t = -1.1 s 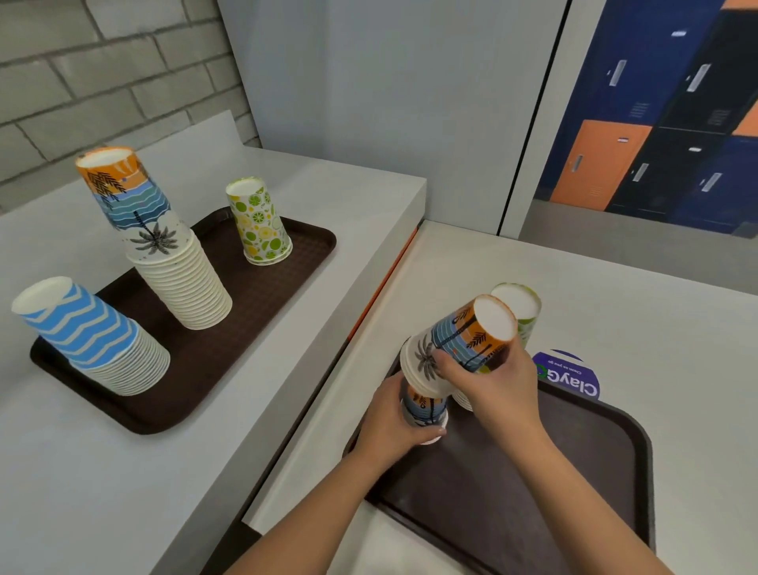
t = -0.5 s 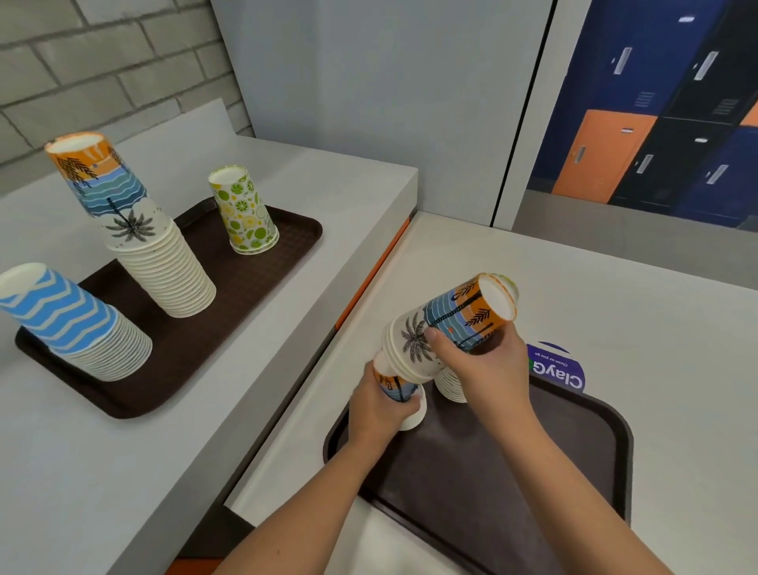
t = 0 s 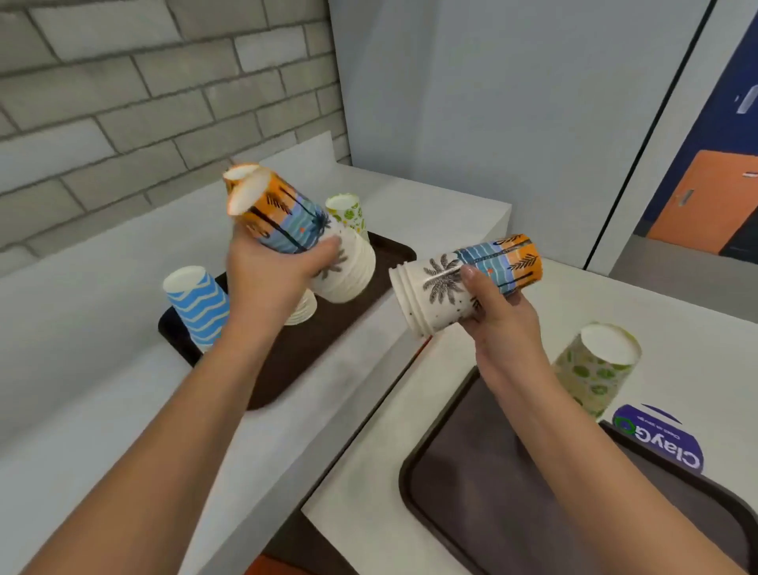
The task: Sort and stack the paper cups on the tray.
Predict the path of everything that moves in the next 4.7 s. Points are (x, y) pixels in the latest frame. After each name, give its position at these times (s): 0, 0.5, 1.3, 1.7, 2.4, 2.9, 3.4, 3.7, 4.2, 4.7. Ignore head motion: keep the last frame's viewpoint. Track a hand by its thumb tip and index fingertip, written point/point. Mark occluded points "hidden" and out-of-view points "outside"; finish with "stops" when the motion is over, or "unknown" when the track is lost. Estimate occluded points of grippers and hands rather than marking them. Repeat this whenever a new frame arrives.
short stack of palm-print cups: (465, 282) (334, 105) (249, 173) stops
short stack of palm-print cups: (302, 235) (251, 169) hidden hidden hidden hidden hidden hidden hidden hidden
large stack of citrus-print cups: (595, 370) (595, 370) (595, 370) (595, 370) (575, 380) (570, 385) (629, 350) (688, 376) (681, 401) (619, 363)
small stack of citrus-print cups: (536, 436) (536, 436) (536, 436) (536, 436) (536, 436) (536, 436) (530, 427) (538, 409) (527, 405) (459, 316)
left hand: (336, 238)/(293, 214) (281, 187)/(247, 145) (285, 257)/(252, 230) (440, 327)/(440, 311) (496, 397)/(497, 388) (495, 412)/(493, 393) (537, 448)/(503, 373) (584, 441)/(543, 377) (565, 429)/(521, 376) (497, 329)/(440, 292)
right hand: (464, 271)/(467, 257) (316, 82)/(334, 89) (247, 199)/(298, 152) (532, 307)/(579, 265) (542, 378)/(596, 353) (540, 382)/(593, 349) (610, 340)/(661, 326) (697, 355)/(712, 358) (702, 380)/(698, 385) (640, 345)/(635, 349)

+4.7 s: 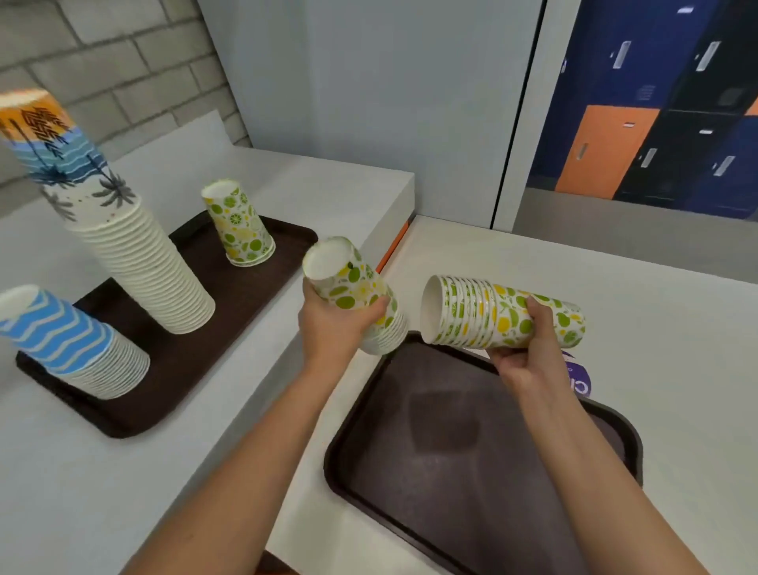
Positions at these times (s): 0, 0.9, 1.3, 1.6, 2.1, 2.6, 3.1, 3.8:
short stack of palm-print cups: (65, 164) (65, 164) (65, 164) (65, 164) (70, 153) (100, 146) (106, 154) (106, 154)
tall stack of palm-print cups: (144, 267) (144, 267) (144, 267) (144, 267) (139, 261) (156, 257) stops
large stack of citrus-print cups: (503, 315) (284, 134) (195, 96) (158, 100) (168, 167) (173, 166) (171, 171) (166, 173)
small stack of citrus-print cups: (355, 294) (213, 177) (220, 206) (190, 213) hidden hidden hidden hidden
stack of blue wave-pattern cups: (73, 344) (73, 344) (73, 344) (73, 344) (73, 344) (73, 344) (111, 352) (128, 328)
left hand: (388, 302)/(332, 273) (243, 183)/(187, 171) (255, 210)/(176, 195) (212, 242)/(182, 211) (99, 142)/outside (125, 138)/(55, 118) (89, 280)/(14, 251) (105, 276)/(43, 250)
right hand: (516, 296)/(515, 300) (309, 122)/(329, 133) (202, 87)/(248, 83) (155, 103)/(198, 79) (162, 178)/(193, 143) (175, 179)/(197, 142) (173, 178)/(202, 139) (184, 173)/(231, 126)

